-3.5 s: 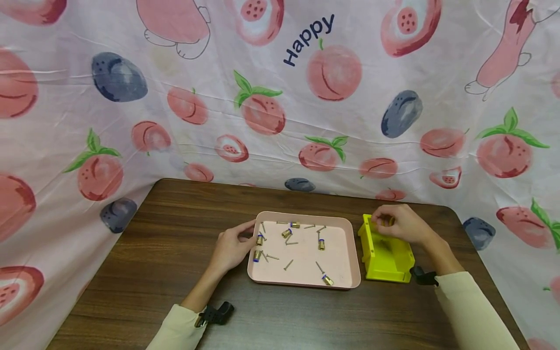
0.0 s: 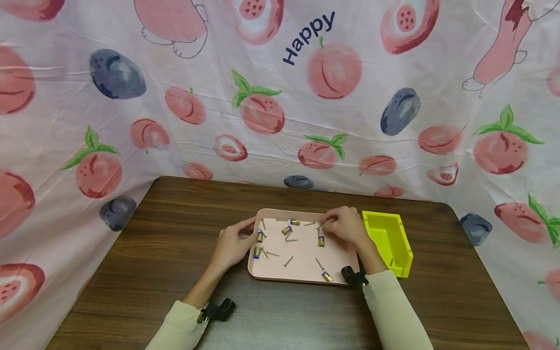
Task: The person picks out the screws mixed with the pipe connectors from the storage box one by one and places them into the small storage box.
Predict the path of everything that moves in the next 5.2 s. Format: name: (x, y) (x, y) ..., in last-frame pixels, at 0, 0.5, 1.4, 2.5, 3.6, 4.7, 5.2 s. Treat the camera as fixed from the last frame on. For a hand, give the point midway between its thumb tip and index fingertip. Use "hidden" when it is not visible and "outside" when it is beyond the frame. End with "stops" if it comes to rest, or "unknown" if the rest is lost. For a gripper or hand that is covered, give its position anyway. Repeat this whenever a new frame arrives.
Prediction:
metal screw: (320, 227) hidden hidden (319, 227) (309, 236) (310, 227) (323, 223)
right hand: (313, 223) (310, 228) (304, 233) (308, 227) (300, 234) (302, 226) (314, 224)

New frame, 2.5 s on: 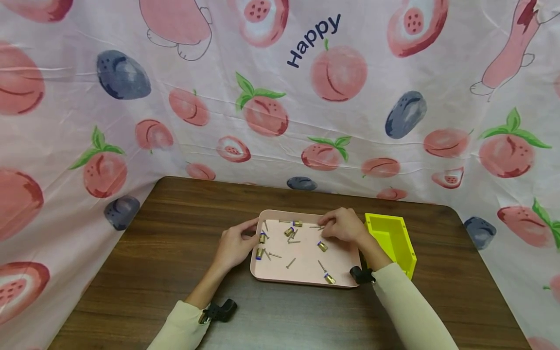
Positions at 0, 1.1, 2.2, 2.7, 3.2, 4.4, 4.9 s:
metal screw: (322, 228) (312, 237) (313, 229) (326, 225) (342, 224) (381, 224) (385, 226)
right hand: (310, 229) (303, 235) (304, 227) (317, 226) (333, 223) (370, 220) (373, 224)

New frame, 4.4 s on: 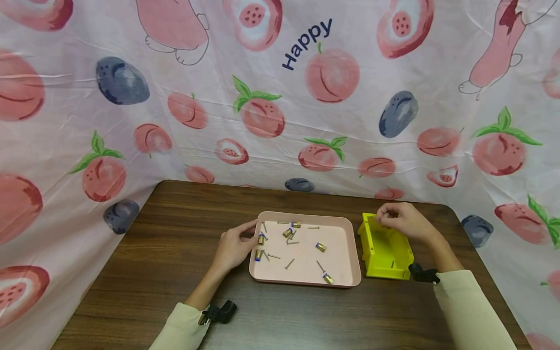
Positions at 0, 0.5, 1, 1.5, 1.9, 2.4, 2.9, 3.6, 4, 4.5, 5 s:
metal screw: (378, 223) (382, 226) (383, 227) (376, 237) stops
right hand: (367, 220) (370, 224) (372, 226) (370, 224) (363, 223) (346, 224) (331, 226) (316, 236) (312, 244) (309, 253) (307, 256)

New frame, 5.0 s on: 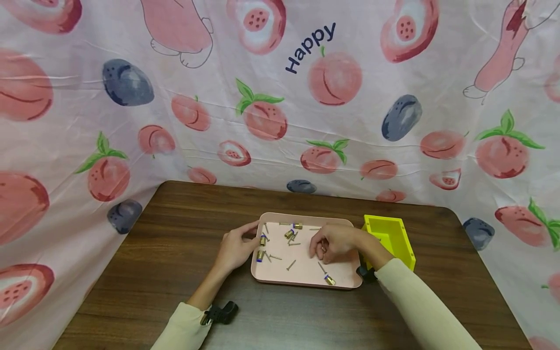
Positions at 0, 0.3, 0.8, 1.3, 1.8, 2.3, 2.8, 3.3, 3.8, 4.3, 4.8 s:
metal screw: (321, 267) (321, 267) (321, 267) (315, 267) (310, 261) (310, 255) (314, 248) (323, 244) (338, 240) (354, 237) (374, 239)
right hand: (309, 258) (309, 260) (310, 263) (309, 262) (307, 256) (307, 250) (311, 245) (320, 240) (335, 237) (350, 236) (366, 234)

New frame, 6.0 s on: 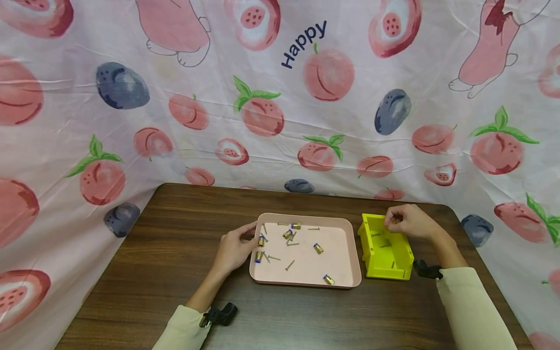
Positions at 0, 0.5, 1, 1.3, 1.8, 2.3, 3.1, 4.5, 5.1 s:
right hand: (376, 227) (372, 224) (362, 219) (351, 218) (337, 215) (325, 212) (312, 214) (306, 227) (305, 233)

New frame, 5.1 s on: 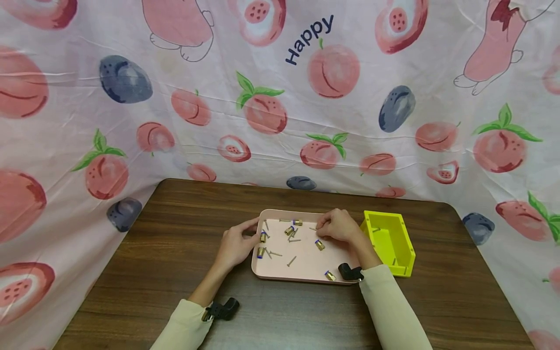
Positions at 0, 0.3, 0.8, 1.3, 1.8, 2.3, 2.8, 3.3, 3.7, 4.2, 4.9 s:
metal screw: (313, 229) (311, 232) (310, 233) (311, 231) (316, 228) (322, 223) (328, 222) (334, 225) (339, 224) (353, 223) (372, 225)
right hand: (307, 231) (306, 234) (304, 234) (306, 232) (311, 229) (317, 225) (322, 223) (328, 225) (332, 224) (347, 222) (365, 222)

